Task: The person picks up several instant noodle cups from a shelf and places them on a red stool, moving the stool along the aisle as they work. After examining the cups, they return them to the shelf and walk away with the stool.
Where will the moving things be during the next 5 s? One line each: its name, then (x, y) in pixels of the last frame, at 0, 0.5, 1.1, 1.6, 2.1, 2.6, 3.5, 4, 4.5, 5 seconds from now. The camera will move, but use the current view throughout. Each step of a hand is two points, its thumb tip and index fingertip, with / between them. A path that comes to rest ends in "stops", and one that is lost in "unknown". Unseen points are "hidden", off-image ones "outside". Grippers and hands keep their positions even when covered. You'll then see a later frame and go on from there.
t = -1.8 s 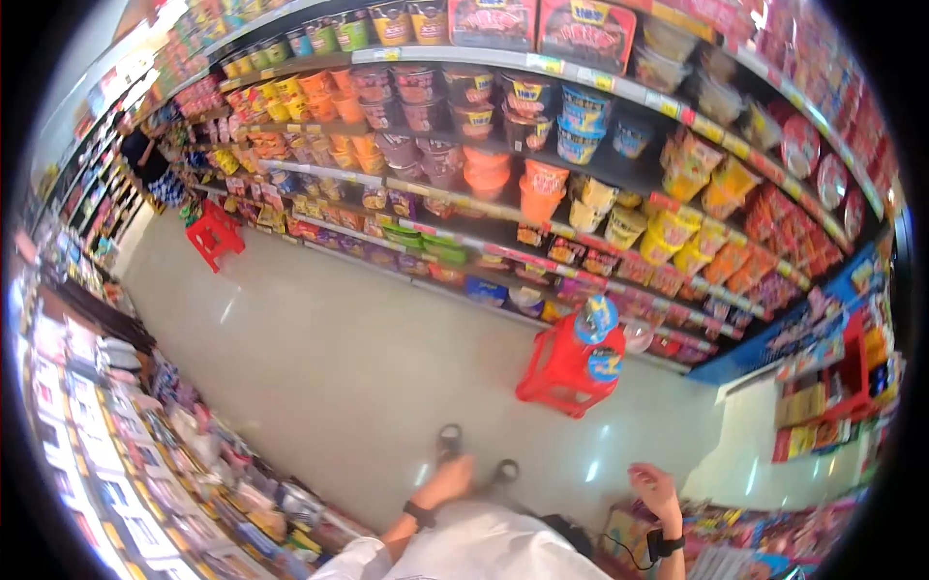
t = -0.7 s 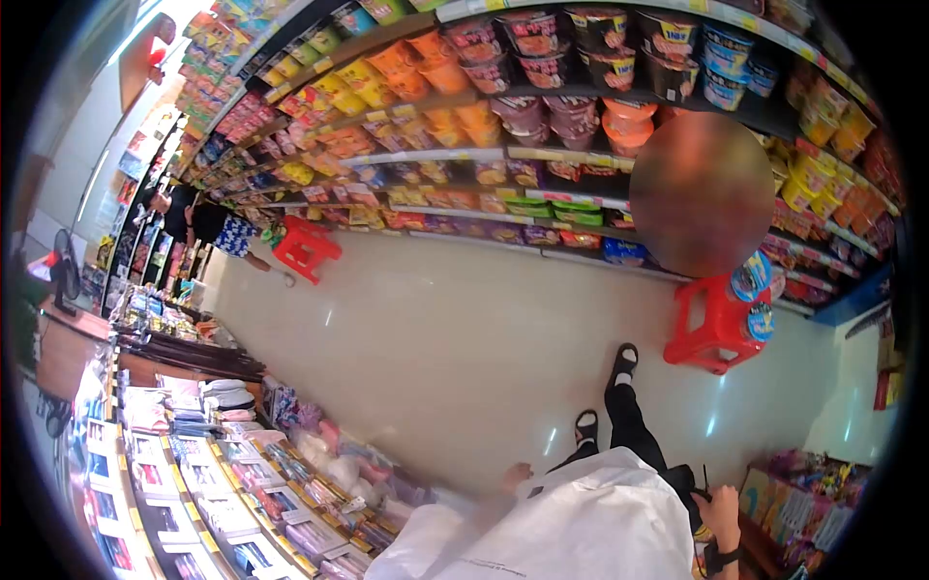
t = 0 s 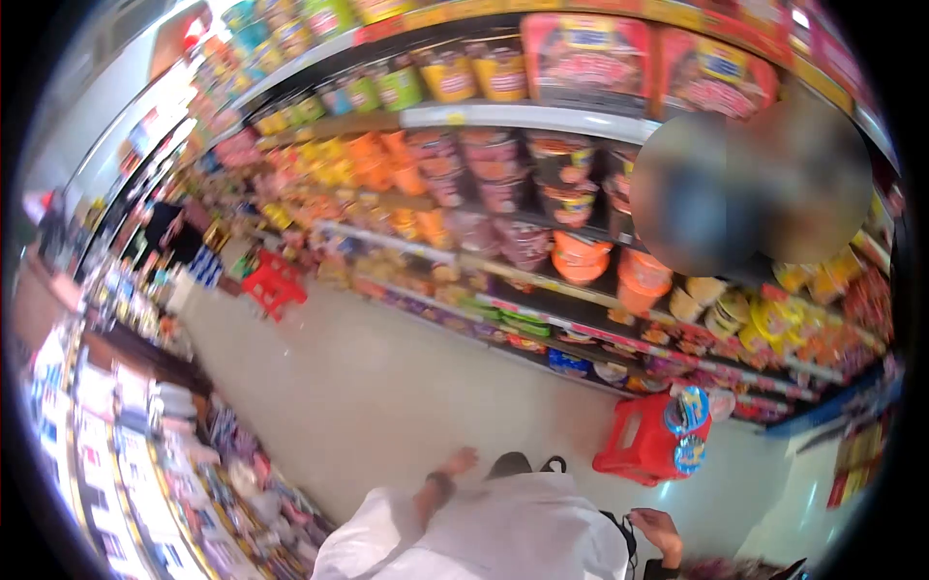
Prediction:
blue instant noodle cup: (690, 407) (690, 407) (690, 407) (690, 409) (720, 405) (769, 272) (766, 224) hidden hidden hidden
left hand: (476, 455)/(480, 448) (538, 368)/(546, 363) (671, 379)/(667, 378) (690, 403)/(680, 406) (730, 380)/(723, 362) (763, 283)/(752, 255) (759, 245)/(749, 207) (761, 201)/(759, 188) (759, 203)/(762, 195) (764, 216)/(761, 199)
right hand: (636, 514)/(631, 516) (731, 445)/(726, 448) (717, 446)/(714, 445) (707, 411)/(706, 408) (735, 413)/(736, 395) (791, 284)/(776, 296) (787, 219)/(780, 237) (771, 205)/(772, 200) (774, 202)/(774, 196) (777, 199)/(775, 195)

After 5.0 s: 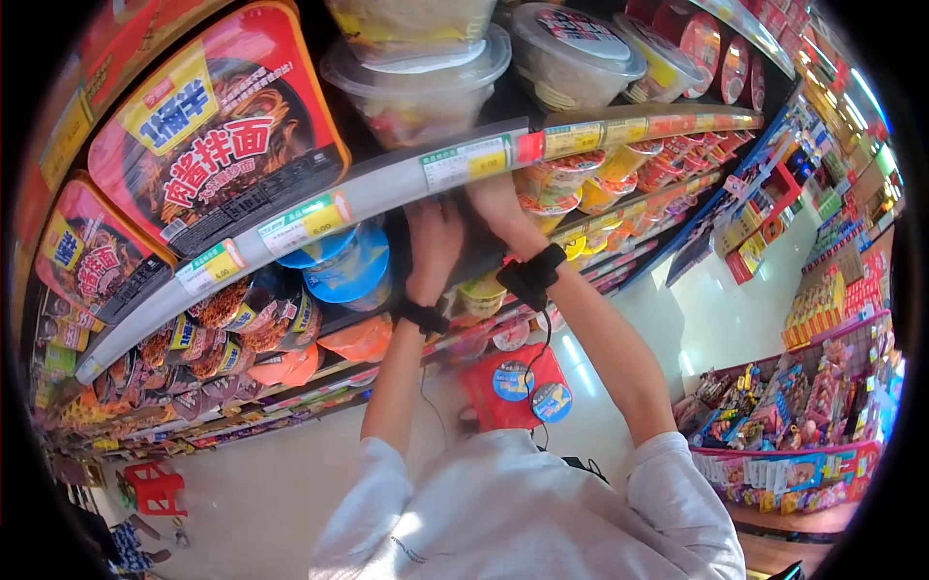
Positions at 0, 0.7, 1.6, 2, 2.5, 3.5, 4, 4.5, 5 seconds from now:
blue instant noodle cup: (552, 402) (552, 402) (552, 402) (554, 404) (556, 375) (433, 233) (439, 242) stops
left hand: (448, 199)/(434, 174) (476, 192)/(465, 168) (534, 406)/(530, 409) (540, 419)/(537, 413) (517, 407)/(516, 383) (442, 303)/(407, 272) (444, 444)/(437, 432) (494, 405)/(485, 400) (512, 397)/(501, 390)
right hand: (459, 161)/(457, 153) (511, 239)/(504, 232) (591, 388)/(589, 384) (569, 400)/(568, 389) (590, 408)/(593, 358) (484, 283)/(493, 248) (640, 359)/(639, 348) (545, 378)/(544, 372) (541, 387)/(540, 370)

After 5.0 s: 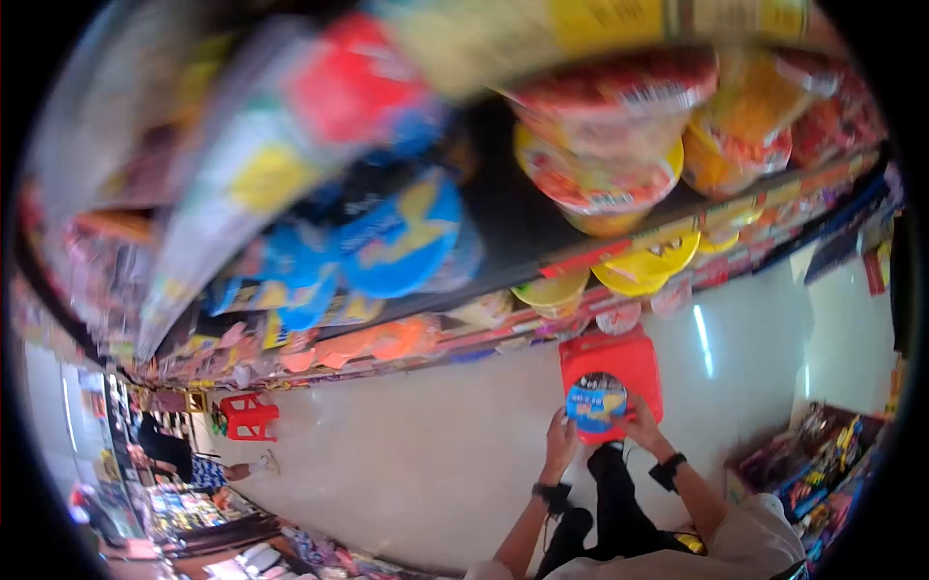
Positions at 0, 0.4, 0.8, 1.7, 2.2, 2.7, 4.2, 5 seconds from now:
blue instant noodle cup: (595, 403) (511, 452) (327, 260) (357, 226) stops
left hand: (573, 420)/(566, 406) (443, 516)/(425, 470) (274, 349)/(221, 294) (402, 476)/(384, 452) (511, 548)/(510, 540) (486, 556)/(490, 551) outside/(467, 572) (413, 516)/(413, 505)
right hand: (610, 418)/(619, 392) (522, 532)/(588, 412) (343, 331)/(371, 212) (484, 448)/(493, 367) (611, 553)/(600, 546) outside (699, 521)/(692, 510) (621, 453)/(621, 452)

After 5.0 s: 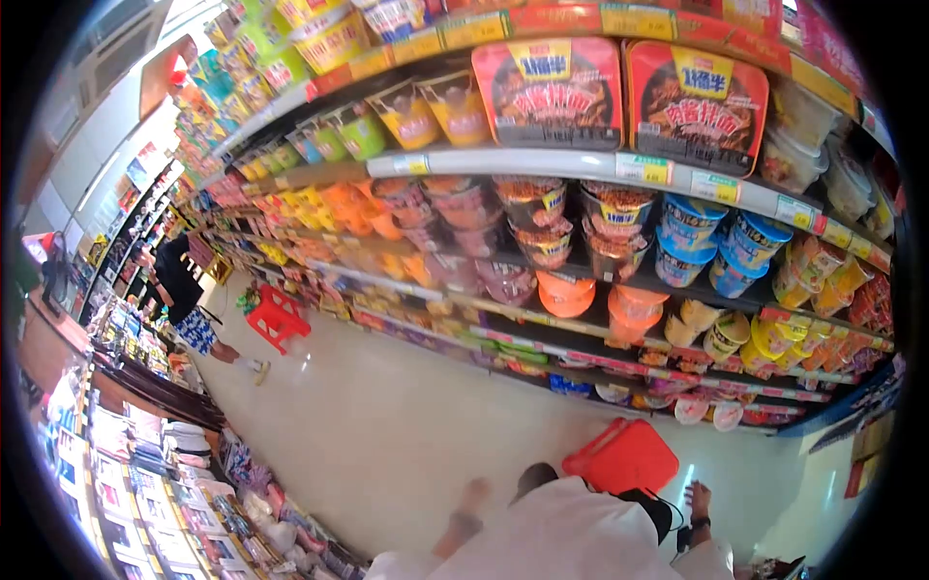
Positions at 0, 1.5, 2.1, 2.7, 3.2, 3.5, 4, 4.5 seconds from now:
left hand: (484, 489)/(486, 479) (453, 467)/(456, 470) (470, 472)/(473, 472) (491, 521)/(494, 520) (532, 460)/(536, 459) (544, 420)/(546, 423) (544, 425)/(547, 426) (504, 516)/(507, 515)
right hand: (696, 481)/(691, 484) outside outside (689, 555)/(685, 555) (726, 497)/(721, 498) (736, 462)/(730, 465) (731, 482)/(726, 483) (707, 542)/(703, 542)

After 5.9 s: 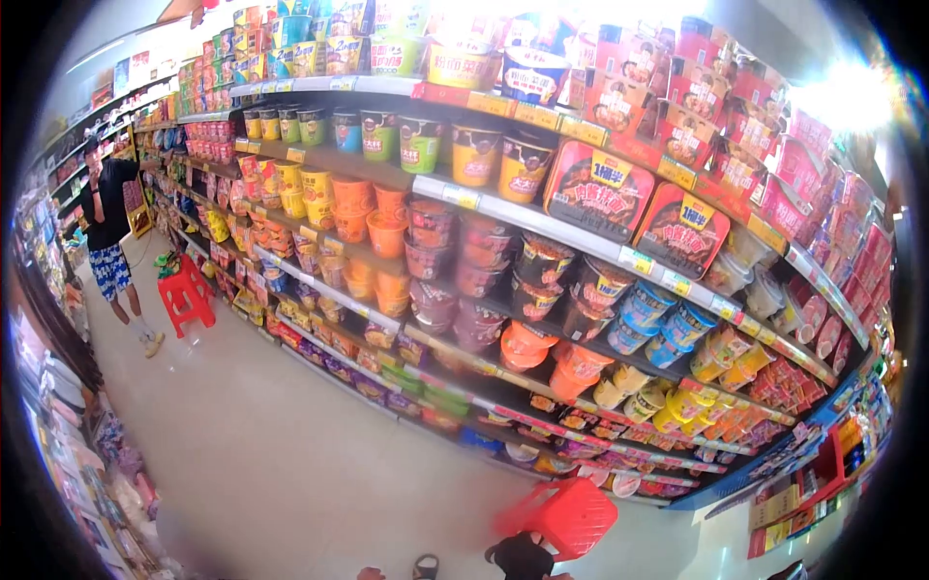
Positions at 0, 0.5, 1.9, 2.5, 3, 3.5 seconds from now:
left hand: (384, 564)/(387, 567) (381, 561)/(386, 562) (379, 563)/(380, 562) (383, 567)/(386, 567) (402, 555)/(405, 557) (382, 563)/(384, 564)
right hand: (540, 574)/outside (551, 578)/outside outside outside outside outside

